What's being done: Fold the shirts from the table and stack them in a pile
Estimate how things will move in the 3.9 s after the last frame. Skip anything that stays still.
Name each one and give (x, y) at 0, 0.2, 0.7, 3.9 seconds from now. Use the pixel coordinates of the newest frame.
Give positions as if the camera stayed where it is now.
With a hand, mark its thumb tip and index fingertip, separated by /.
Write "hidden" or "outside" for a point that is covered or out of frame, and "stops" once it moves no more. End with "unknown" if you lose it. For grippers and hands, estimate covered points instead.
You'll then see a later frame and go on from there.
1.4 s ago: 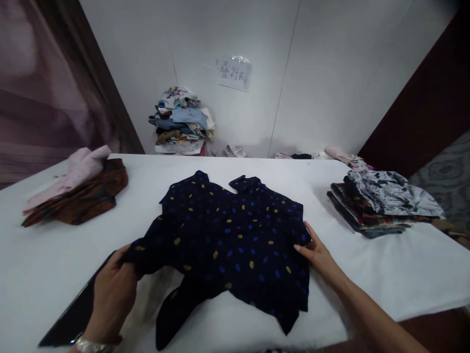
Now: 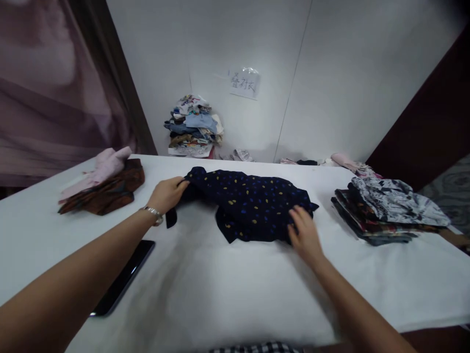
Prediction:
navy shirt with yellow and blue dots: (253, 203) (259, 205) (246, 208) (238, 223)
left hand: (188, 182)/(187, 188) (195, 176)/(192, 181) (193, 204)/(190, 208) (133, 265)/(139, 258)
right hand: (285, 229)/(283, 214) (233, 247)/(228, 232) (326, 294)/(315, 287) (345, 266)/(334, 263)

